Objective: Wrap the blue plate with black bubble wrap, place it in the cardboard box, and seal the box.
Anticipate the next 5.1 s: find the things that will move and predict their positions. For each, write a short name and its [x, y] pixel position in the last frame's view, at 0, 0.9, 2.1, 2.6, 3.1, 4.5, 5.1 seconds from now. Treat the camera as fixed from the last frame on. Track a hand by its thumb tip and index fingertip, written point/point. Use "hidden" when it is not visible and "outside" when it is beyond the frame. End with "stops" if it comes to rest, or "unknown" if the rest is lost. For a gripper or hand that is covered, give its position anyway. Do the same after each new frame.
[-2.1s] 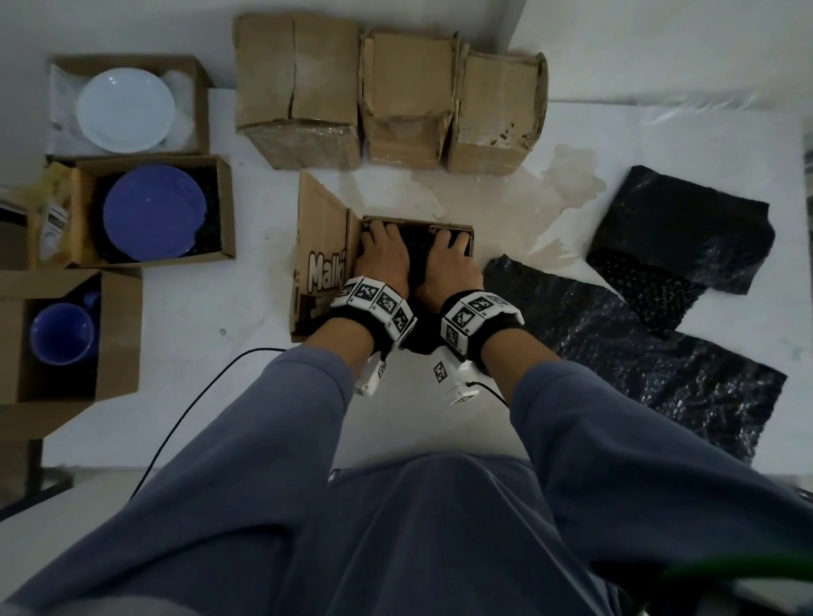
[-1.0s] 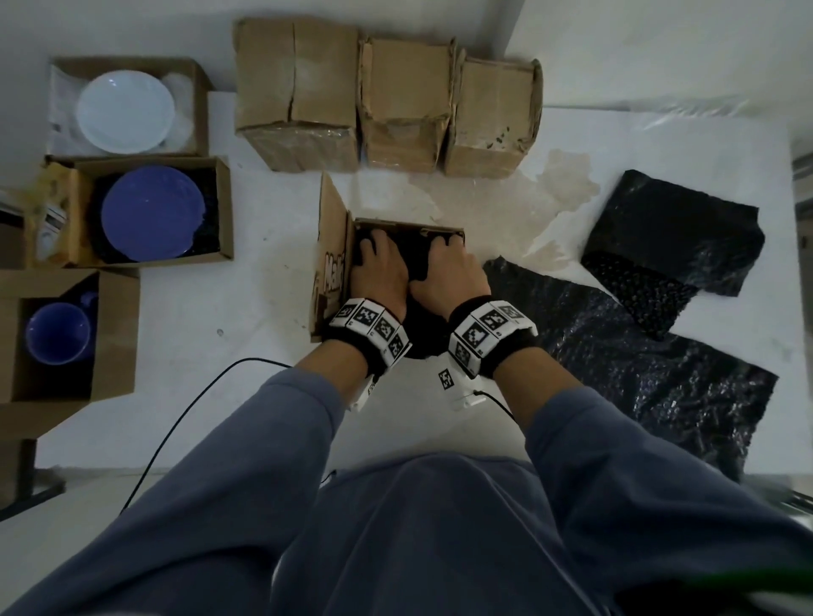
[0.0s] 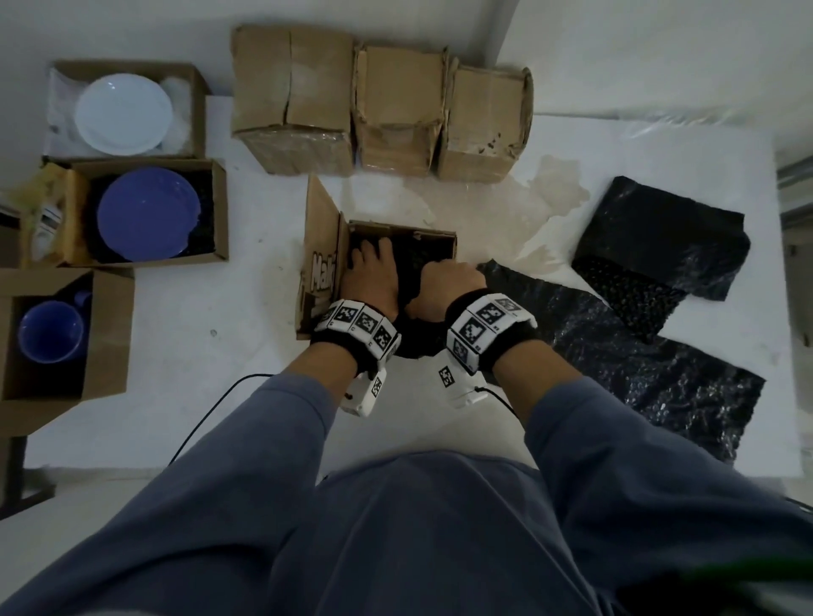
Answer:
cardboard box with Malkist-printed lid: [394, 279] [403, 302] [424, 281] [424, 264] [420, 275] stops
black bubble wrap bundle: [406, 282] [407, 310] [380, 306] [376, 291] [394, 305] [392, 296] [391, 293]
left hand: [392, 297]/[381, 247] [378, 336]/[401, 306] [444, 353]/[396, 318] [399, 310]/[363, 323] [375, 323]/[383, 331] [373, 327]/[354, 288] [377, 331]/[355, 290]
right hand: [406, 301]/[429, 286] [441, 361]/[442, 338] [437, 309]/[421, 288] [427, 304]/[420, 289] [431, 308]/[423, 294] [405, 305]/[401, 256] [393, 306]/[400, 251]

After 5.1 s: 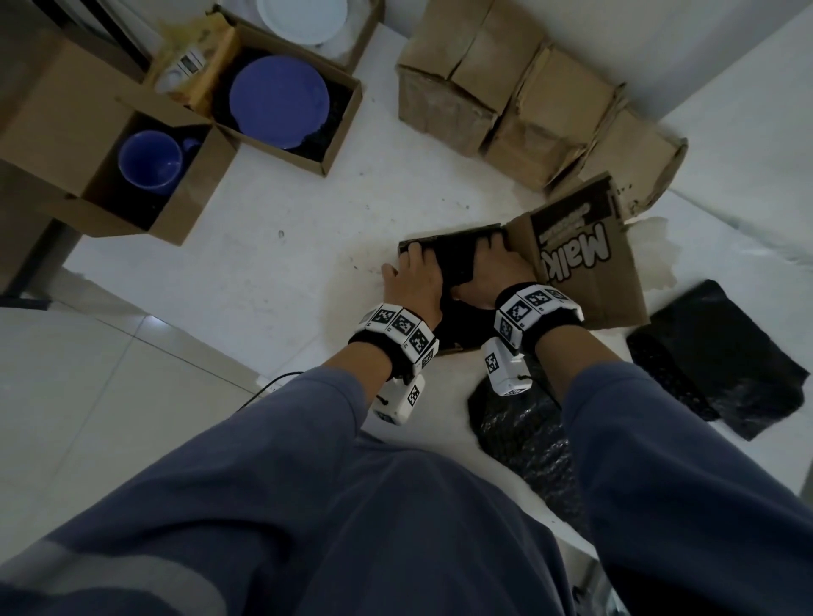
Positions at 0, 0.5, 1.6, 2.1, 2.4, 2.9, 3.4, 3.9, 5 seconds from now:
black bubble wrap bundle: [456, 279] [456, 278] [457, 281] [456, 283] [457, 288] [455, 285] [460, 288] [460, 294] [457, 299]
left hand: [427, 306]/[426, 260] [431, 307]/[425, 259] [448, 320]/[428, 271] [447, 319]/[430, 275] [445, 317]/[430, 268] [447, 319]/[436, 255] [445, 319]/[439, 258] [447, 321]/[437, 261] [446, 332]/[429, 296]
right hand: [453, 292]/[483, 247] [448, 289]/[475, 253] [449, 289]/[481, 253] [453, 288]/[482, 255] [463, 293]/[473, 248] [454, 293]/[479, 259] [463, 293]/[482, 256] [450, 291]/[484, 256] [494, 323]/[487, 253]

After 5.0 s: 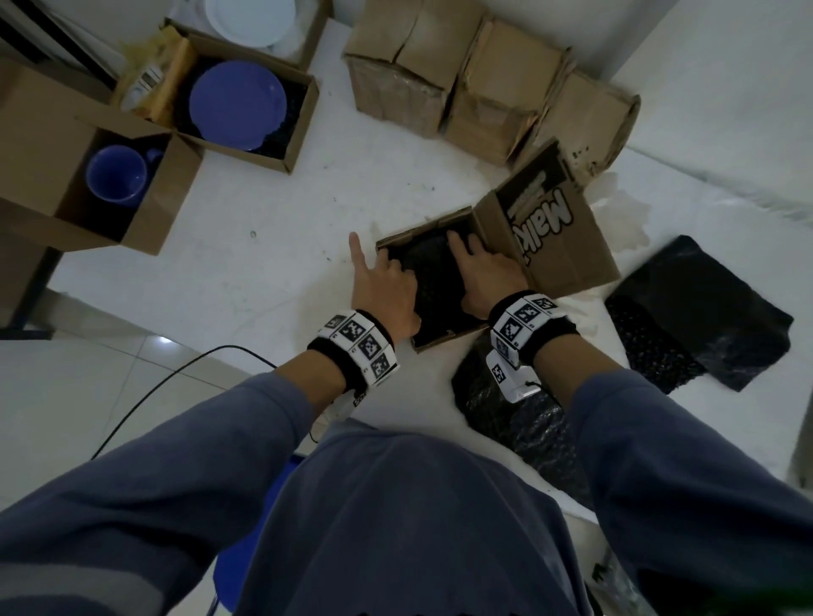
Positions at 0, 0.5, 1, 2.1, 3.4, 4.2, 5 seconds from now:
cardboard box with Malkist-printed lid: [464, 264] [468, 265] [478, 276] [466, 291] [461, 284] [474, 280] [441, 262]
left hand: [420, 312]/[401, 279] [420, 328]/[411, 307] [432, 350]/[429, 341] [429, 349]/[432, 358] [441, 341]/[379, 311] [443, 350]/[433, 281] [432, 326]/[401, 261]
right hand: [468, 299]/[454, 231] [484, 277]/[479, 257] [568, 260]/[605, 241] [476, 347]/[481, 310] [459, 342]/[476, 292] [461, 340]/[473, 289] [452, 305]/[485, 252]

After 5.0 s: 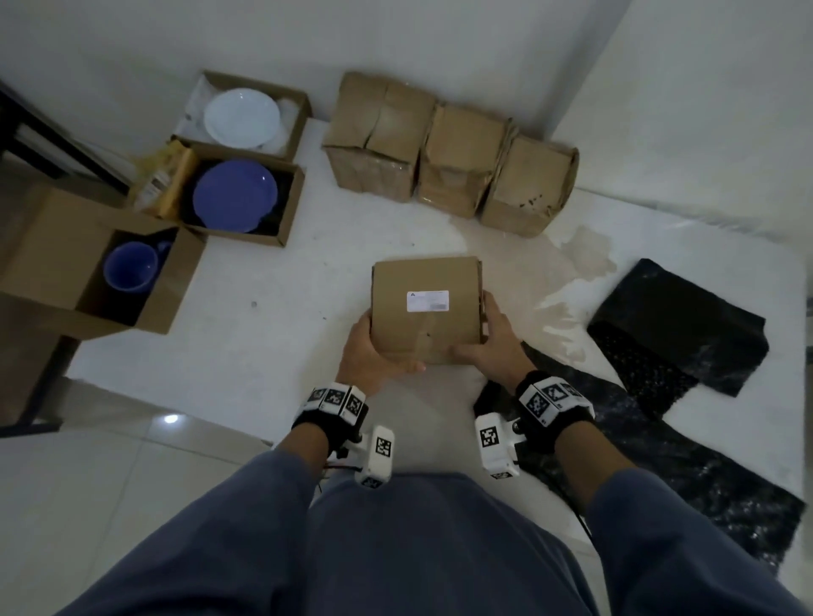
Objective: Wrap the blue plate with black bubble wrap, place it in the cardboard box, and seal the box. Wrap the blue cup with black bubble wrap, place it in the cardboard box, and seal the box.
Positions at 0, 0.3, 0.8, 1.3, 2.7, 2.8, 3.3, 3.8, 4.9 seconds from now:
cardboard box with Malkist-printed lid: [427, 309] [371, 256] [351, 221] stops
plain cardboard box with side flaps: [112, 271] [112, 271] [112, 271] [119, 273] [322, 325] [346, 331] [437, 331] [462, 319] [474, 309]
blue cup: [131, 267] [131, 267] [131, 267] [134, 266] [320, 354] [343, 360] [434, 359] [454, 346] [454, 346]
short black bubble wrap sheet: [676, 335] [676, 335] [676, 335] [676, 335] [676, 335] [676, 335] [676, 335] [676, 335] [652, 335]
long black bubble wrap sheet: [648, 451] [648, 451] [648, 451] [648, 451] [648, 451] [648, 451] [648, 451] [649, 470] [616, 472]
left hand: [426, 369]/[390, 312] [357, 302]/[322, 255] [284, 261]/[279, 241] [153, 321]/[147, 281] [297, 360]/[278, 336] [320, 362]/[302, 340] [414, 358]/[398, 334] [428, 338]/[424, 315] [576, 447]/[591, 418]
right hand: [441, 347]/[466, 295] [382, 309]/[407, 253] [364, 268]/[387, 233] [325, 290]/[321, 281] [373, 350]/[371, 334] [396, 358]/[394, 343] [487, 363]/[483, 350] [562, 382]/[558, 365] [684, 386]/[706, 353]

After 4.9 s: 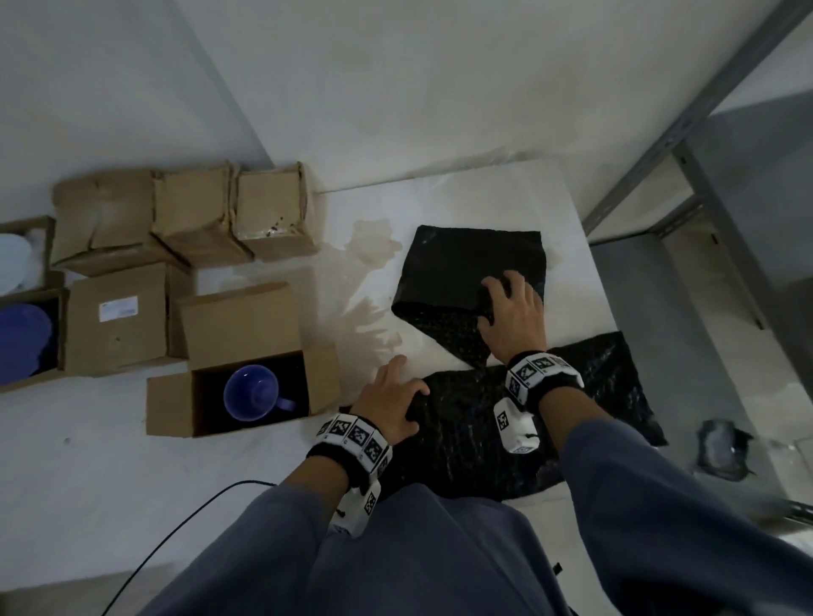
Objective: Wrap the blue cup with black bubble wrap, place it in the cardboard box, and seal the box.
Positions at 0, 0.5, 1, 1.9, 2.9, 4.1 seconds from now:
short black bubble wrap sheet: [467, 286] [454, 241] [292, 302] [176, 437] [46, 413] [67, 413]
long black bubble wrap sheet: [508, 419] [490, 393] [497, 392] stops
left hand: [414, 427]/[424, 392] [421, 363]/[416, 328] [351, 269]/[344, 263] [184, 467]/[181, 423] [221, 410]/[236, 371] [233, 417]/[234, 382]
right hand: [485, 325]/[489, 288] [467, 285]/[481, 284] [396, 314]/[421, 311] [311, 431]/[318, 400] [282, 400]/[277, 363] [283, 401]/[281, 372]

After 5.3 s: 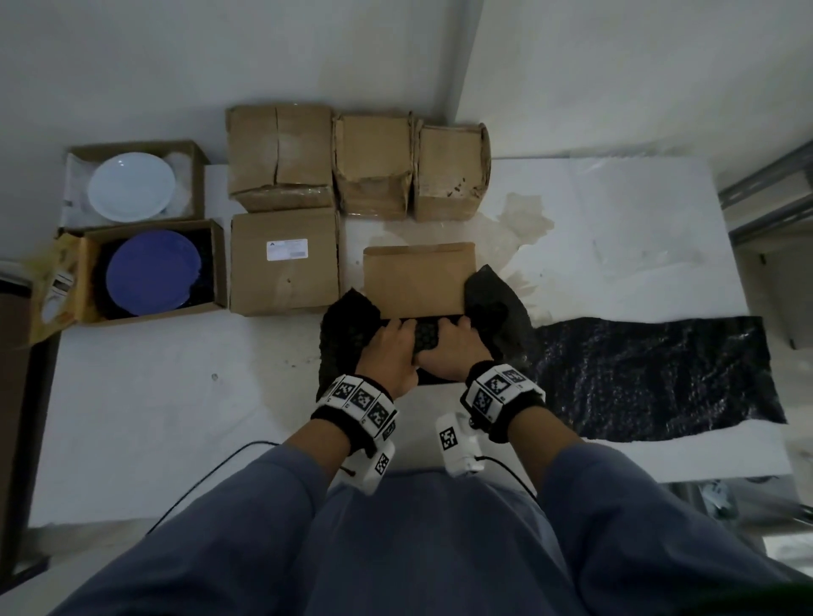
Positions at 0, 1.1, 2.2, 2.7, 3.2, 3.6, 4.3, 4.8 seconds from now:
short black bubble wrap sheet: [427, 338] [427, 342] [426, 339] [425, 343] [413, 348] [418, 345] [428, 340] [429, 345]
left hand: [407, 367]/[413, 334] [413, 364]/[400, 331] [410, 350]/[383, 339] [405, 340]/[405, 343] [402, 365]/[378, 329] [421, 361]/[381, 328] [418, 355]/[386, 343] [407, 358]/[376, 336]
right hand: [418, 360]/[438, 333] [421, 352]/[443, 346] [419, 342]/[462, 315] [405, 349]/[464, 326] [421, 355]/[466, 320] [423, 351]/[463, 322] [424, 347]/[468, 326] [440, 346]/[470, 326]

